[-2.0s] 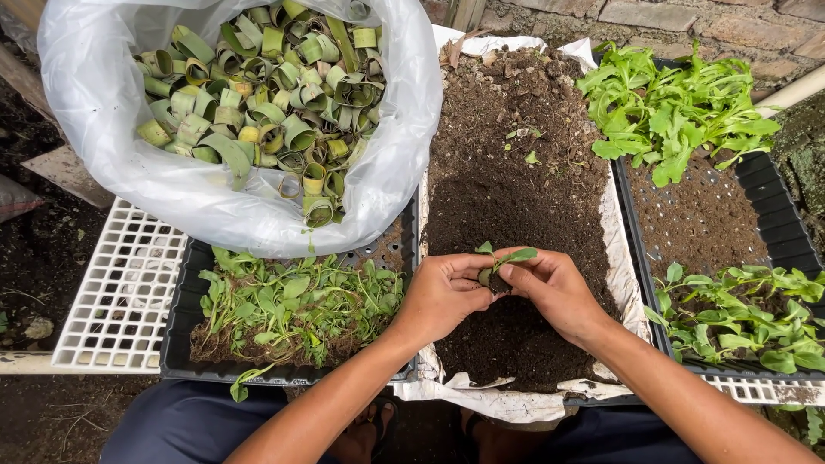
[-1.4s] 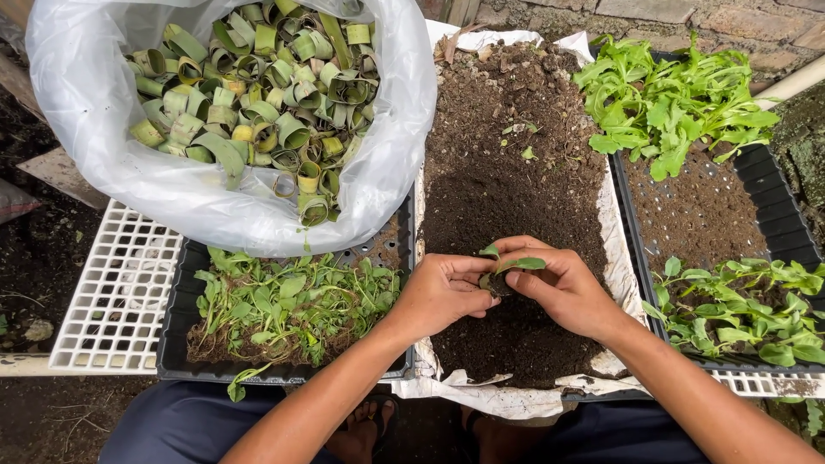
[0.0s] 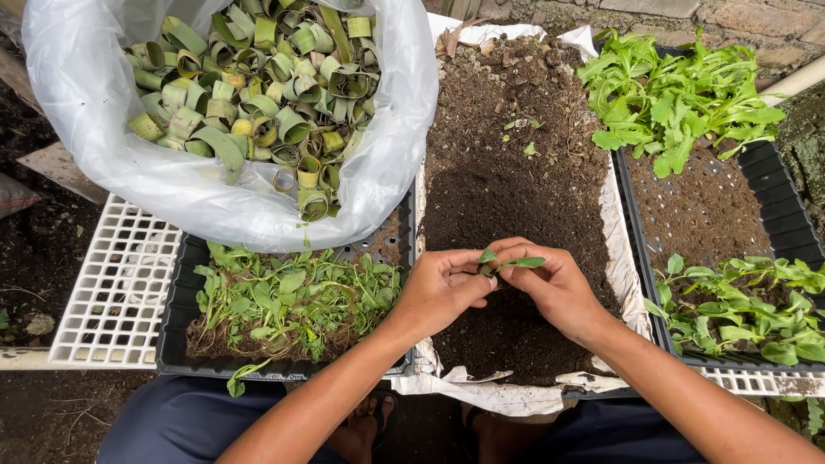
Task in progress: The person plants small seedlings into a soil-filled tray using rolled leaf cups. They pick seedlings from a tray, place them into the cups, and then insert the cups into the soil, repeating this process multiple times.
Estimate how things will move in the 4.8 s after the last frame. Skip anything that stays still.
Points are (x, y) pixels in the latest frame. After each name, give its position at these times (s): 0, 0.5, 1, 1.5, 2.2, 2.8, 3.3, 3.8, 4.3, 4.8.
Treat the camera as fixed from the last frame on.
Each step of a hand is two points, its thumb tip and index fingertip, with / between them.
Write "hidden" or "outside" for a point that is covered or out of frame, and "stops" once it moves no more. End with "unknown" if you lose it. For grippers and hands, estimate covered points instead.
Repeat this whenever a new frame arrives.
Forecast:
seedling in a rolled leaf cup: (496, 268) (498, 269) (499, 270) (495, 275) (489, 275) (487, 282) (550, 248) (668, 248) (663, 257) (663, 257)
left hand: (498, 283)/(500, 256) (495, 278)/(499, 258) (488, 270)/(494, 253) (485, 271)/(493, 256) (495, 283)/(495, 258) (489, 290)/(489, 262) (484, 290)/(481, 251) (479, 283)/(480, 253) (491, 289)/(497, 262) (534, 296)/(544, 272)
right hand: (506, 268)/(493, 267) (506, 272)/(493, 266) (504, 270)/(498, 262) (504, 272)/(493, 265) (503, 272)/(494, 267) (497, 303)/(481, 261) (552, 272)/(542, 240) (699, 262)/(661, 222) (720, 252)/(682, 211) (564, 287)/(546, 272)

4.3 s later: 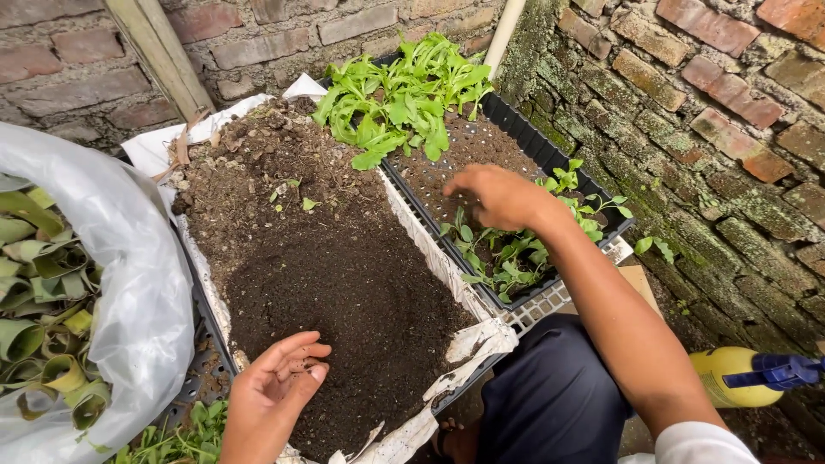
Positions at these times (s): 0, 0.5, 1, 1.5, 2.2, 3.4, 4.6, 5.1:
left hand: (323, 368)/(322, 336) (366, 347)/(368, 316) (210, 313)/(185, 262) outside outside (314, 364)/(320, 351) outside outside
right hand: (488, 213)/(447, 195) (400, 313)/(381, 307) (393, 300)/(374, 282) (404, 298)/(380, 272) (407, 307)/(385, 282) (347, 377)/(313, 337) (391, 308)/(385, 290) unknown

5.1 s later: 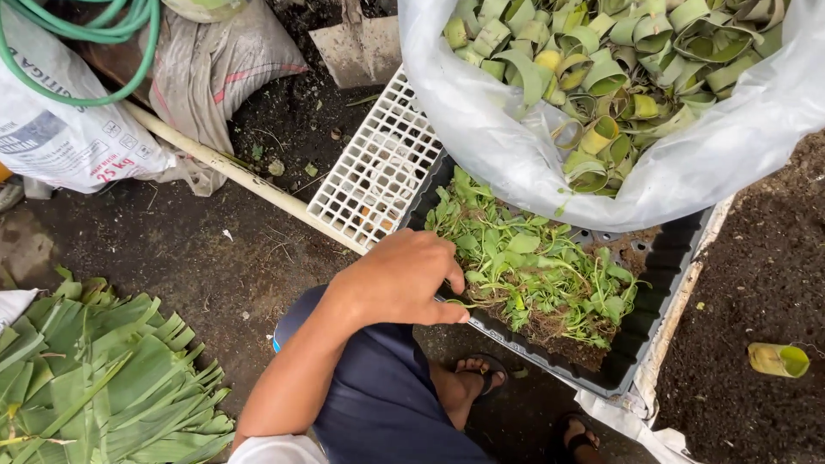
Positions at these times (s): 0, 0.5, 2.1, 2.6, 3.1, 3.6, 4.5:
small thin-rooted seedling: hidden hidden hidden (428, 160) hidden hidden outside
long-stemmed leafy seedling: (456, 304) (448, 221) hidden hidden hidden hidden hidden
left hand: (460, 307)/(458, 295) (472, 221)/(479, 217) (440, 213)/(436, 210) (441, 192)/(436, 174) (447, 214)/(440, 206) (468, 217)/(453, 210) outside

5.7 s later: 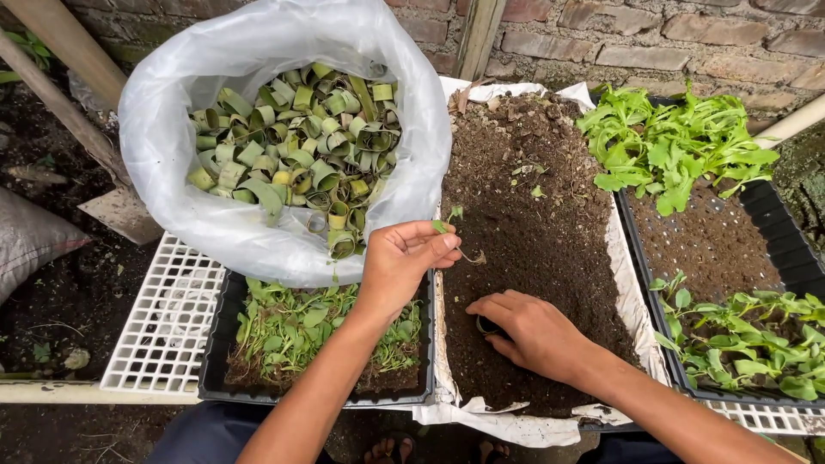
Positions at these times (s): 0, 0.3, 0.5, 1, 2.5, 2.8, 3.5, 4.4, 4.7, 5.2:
yellow-green rolled leaf cup: (489, 322) (485, 322) (485, 322) (485, 322) (504, 305) stops
small thin-rooted seedling: (454, 232) (453, 237) (448, 234) (477, 266) (512, 284) (513, 283) (506, 278) stops
left hand: (456, 241)/(456, 229) (455, 246)/(449, 228) (447, 246)/(442, 228) (470, 272)/(474, 256) (505, 292)/(511, 273) (505, 290)/(511, 263) (502, 290)/(504, 254) stops
right hand: (491, 340)/(469, 310) (474, 242)/(479, 218) (433, 274)/(450, 254) (506, 287)/(500, 263) (503, 321)/(510, 298) (536, 292)/(540, 270) (540, 344)/(526, 325) (532, 327)/(502, 301) (536, 330)/(508, 312) (523, 335)/(530, 310)

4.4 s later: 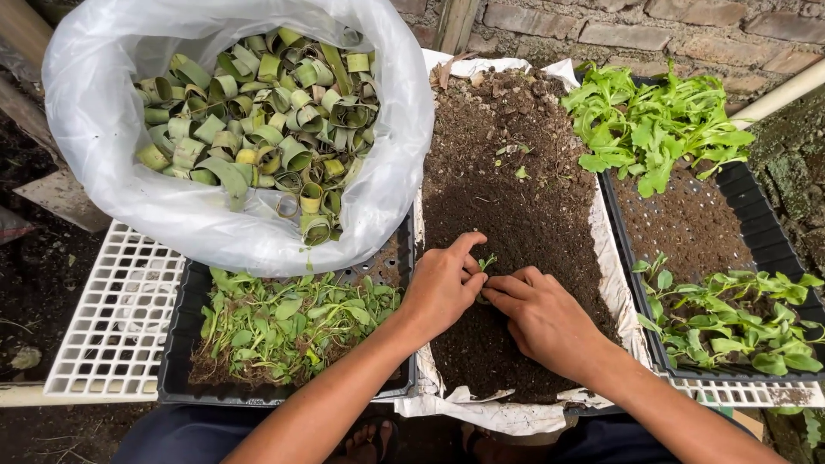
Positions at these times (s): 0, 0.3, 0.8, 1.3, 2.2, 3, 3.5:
small thin-rooted seedling: (485, 266) (485, 266) (485, 268) (485, 268) (485, 271) (491, 265) (504, 290)
left hand: (486, 276)/(489, 239) (481, 280)/(488, 242) (481, 280)/(488, 243) (480, 281)/(487, 243) (479, 284)/(487, 246) (484, 279)/(494, 242) (491, 302)/(510, 267)
right hand: (514, 316)/(485, 289) (518, 319)/(490, 301) (506, 325)/(512, 299) (502, 298)/(496, 284) (517, 319)/(491, 303) (496, 303)/(489, 266) (495, 301)/(482, 277)

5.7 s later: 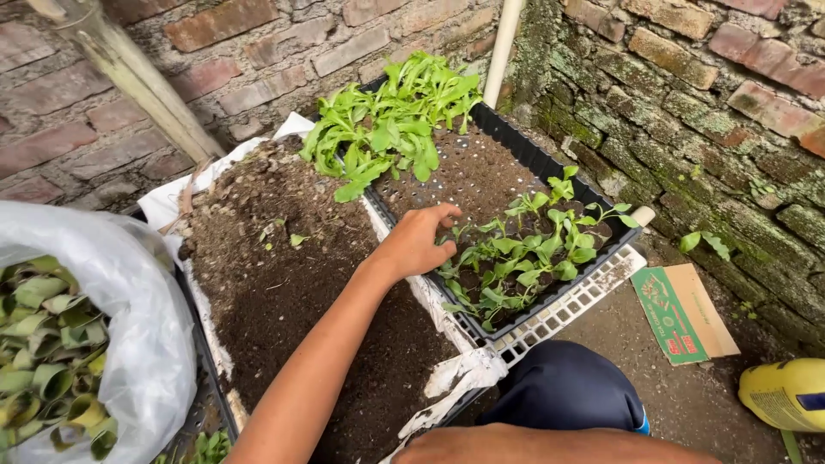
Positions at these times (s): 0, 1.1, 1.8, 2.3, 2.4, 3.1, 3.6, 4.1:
green rolled leaf cup: hidden hidden hidden hidden hidden outside outside (179, 434)
left hand: (449, 243)/(457, 217) outside outside outside outside outside outside (172, 445)/(167, 424)

